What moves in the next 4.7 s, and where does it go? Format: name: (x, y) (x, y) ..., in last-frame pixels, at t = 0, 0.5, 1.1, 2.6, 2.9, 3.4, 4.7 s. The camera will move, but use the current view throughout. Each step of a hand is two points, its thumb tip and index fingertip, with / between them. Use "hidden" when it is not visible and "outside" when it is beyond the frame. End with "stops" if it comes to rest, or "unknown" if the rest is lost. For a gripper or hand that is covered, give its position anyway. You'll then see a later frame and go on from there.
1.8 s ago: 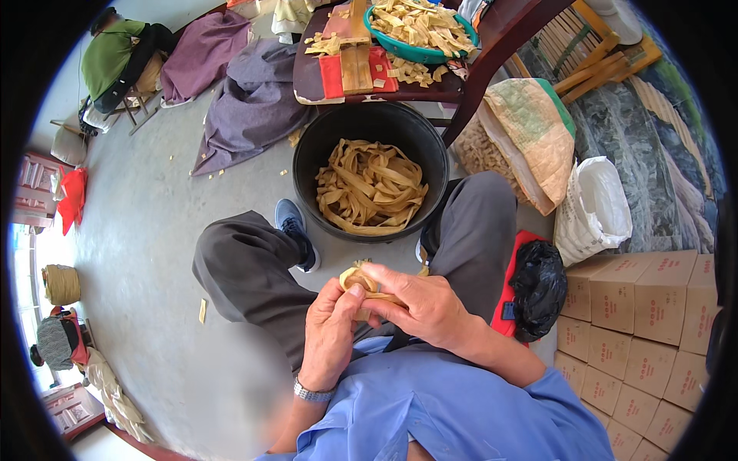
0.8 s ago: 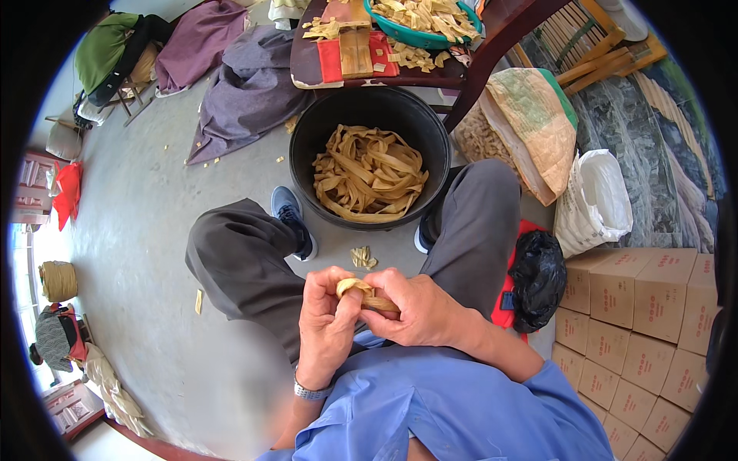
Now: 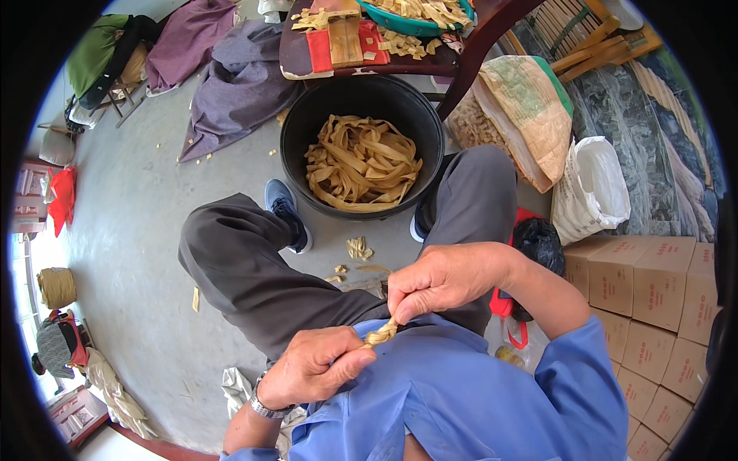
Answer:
knotted tofu skin strip: (382, 333) (369, 332) (372, 334) (349, 273) (359, 278) (359, 278) (377, 300)
left hand: (374, 362)/(364, 361) (381, 348)/(377, 364) (348, 349)/(344, 357) (349, 277)/(364, 267) (352, 290)/(374, 271) (355, 306)/(349, 274) (390, 315)/(380, 273)
right hand: (396, 326)/(394, 323) (393, 331)/(389, 321) (399, 351)/(414, 327) (373, 291)/(363, 266) (373, 288)/(363, 284) (377, 294)/(368, 277) (386, 307)/(391, 289)

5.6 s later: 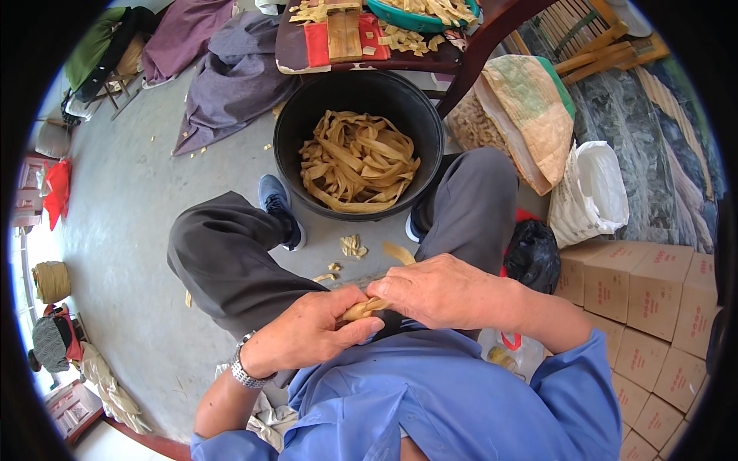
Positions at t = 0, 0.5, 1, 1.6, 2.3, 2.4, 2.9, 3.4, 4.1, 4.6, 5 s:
knotted tofu skin strip: (366, 308) (374, 283) (380, 195) (358, 26) (373, 48) (363, 39) (370, 35) (338, 54) (323, 76) (302, 116) (313, 104)
left hand: (377, 323)/(369, 318) (382, 302)/(372, 302) (359, 209)/(358, 208) (335, 26)/(337, 29) (323, 43)/(319, 51) (325, 32)/(325, 40) (314, 24)/(331, 25) (309, 32)/(327, 38) (321, 43)/(327, 55) (306, 58)/(302, 70) (280, 40)/(302, 58)
right hand: (394, 308)/(395, 293) (380, 301)/(370, 271) (392, 219)/(397, 197) (371, 29)/(375, 21) (378, 44)/(392, 53) (369, 39)/(380, 49) (352, 34)/(349, 52) (322, 55)/(328, 60) (318, 81)/(326, 74) (301, 110)/(318, 102) (306, 104)/(326, 100)

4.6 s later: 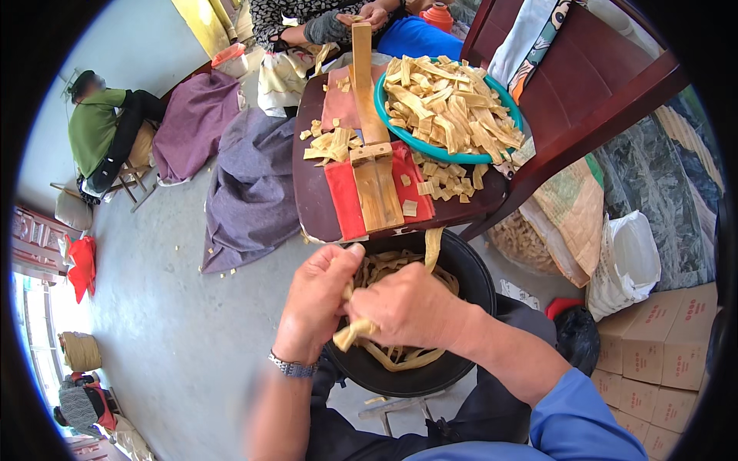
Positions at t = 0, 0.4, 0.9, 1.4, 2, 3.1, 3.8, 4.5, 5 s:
knotted tofu skin strip: (355, 331) (367, 323) (379, 263) (415, 323) (388, 335) (388, 342) (382, 292) (379, 277) (380, 280)
left hand: (344, 243)/(342, 259) (308, 228)/(339, 245) (370, 272)/(385, 287) (406, 344)/(412, 349) (385, 350)/(377, 359) (371, 343)/(362, 352) (342, 295)/(356, 283) (373, 285)/(392, 292) (374, 301)/(385, 278)
right hand: (352, 321)/(370, 310) (359, 322)/(379, 311) (371, 276)/(380, 280) (404, 267)/(417, 255) (385, 351)/(388, 337) (414, 343)/(422, 337) (417, 281)/(421, 310) (392, 307)/(380, 279) (390, 280)/(384, 286)

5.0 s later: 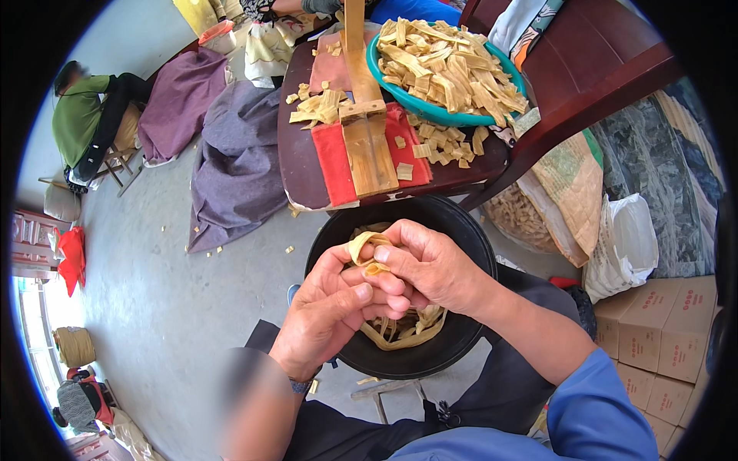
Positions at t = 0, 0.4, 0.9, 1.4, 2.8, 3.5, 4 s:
knotted tofu skin strip: (369, 250) (369, 264) (379, 274) (385, 319) (369, 259) (358, 274) (363, 281)
left hand: (363, 273)/(375, 248) (362, 265)/(363, 257) (383, 293)/(389, 279) (375, 335)/(367, 358) (283, 259)/(291, 242) (360, 268)/(379, 265) (354, 299)/(362, 275)
right hand: (380, 250)/(374, 256) (373, 285)/(381, 266) (382, 291)/(398, 286) (406, 321)/(403, 313) (417, 277)/(429, 292) (383, 304)/(366, 250) (372, 280)/(360, 287)

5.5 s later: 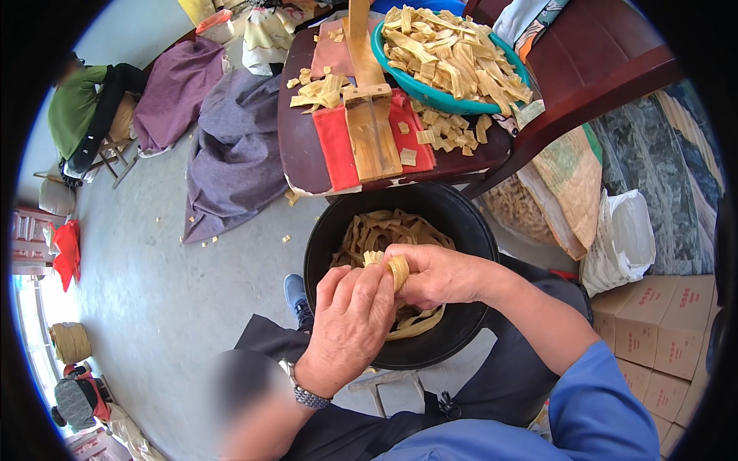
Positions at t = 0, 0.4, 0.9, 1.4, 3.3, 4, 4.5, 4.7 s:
knotted tofu skin strip: (390, 267) (399, 307) (372, 314) (385, 319) (360, 189) (348, 185) (383, 134) (377, 130)
left hand: (382, 304)/(393, 273) (385, 326)/(373, 325) (398, 322)/(383, 304) (391, 332)/(367, 346) (336, 113)/(369, 125) (323, 93)/(329, 107) (351, 124)/(346, 126) (344, 120)/(340, 124)
right hand: (389, 289)/(384, 285) (407, 305)/(407, 307) (381, 310)/(383, 306) (408, 318)/(425, 313) (380, 195)/(380, 174) (359, 221)/(387, 214) (412, 150)/(412, 129) (410, 142)/(407, 122)

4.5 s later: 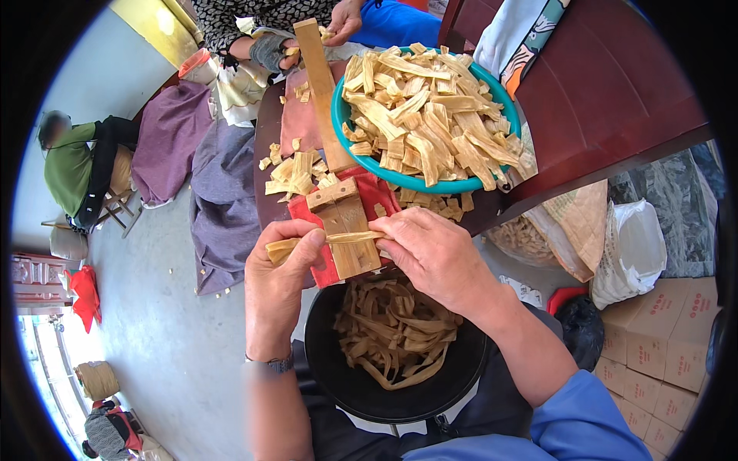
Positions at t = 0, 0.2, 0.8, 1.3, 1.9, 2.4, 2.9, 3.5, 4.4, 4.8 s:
knotted tofu skin strip: (352, 237) (346, 228) (371, 230) (376, 212) (379, 215) (418, 228) (381, 300) (397, 445) (357, 242) (359, 245)
left hand: (317, 233)/(314, 231) (311, 224)/(310, 225) (322, 237)/(311, 224) (328, 242)/(321, 235) (337, 240)/(322, 242) (334, 255)/(326, 250) (370, 313)/(364, 299) (382, 450)/(380, 445) (330, 247)/(332, 246) (338, 249)/(337, 248)
right hand: (384, 248)/(381, 226) (383, 235)/(377, 215) (374, 247)/(373, 232) (381, 222)/(379, 226) (394, 226)/(397, 215) (385, 249)/(391, 241) (369, 310)/(382, 299) (395, 449)/(416, 437) (375, 259)/(373, 224) (371, 251)/(367, 233)

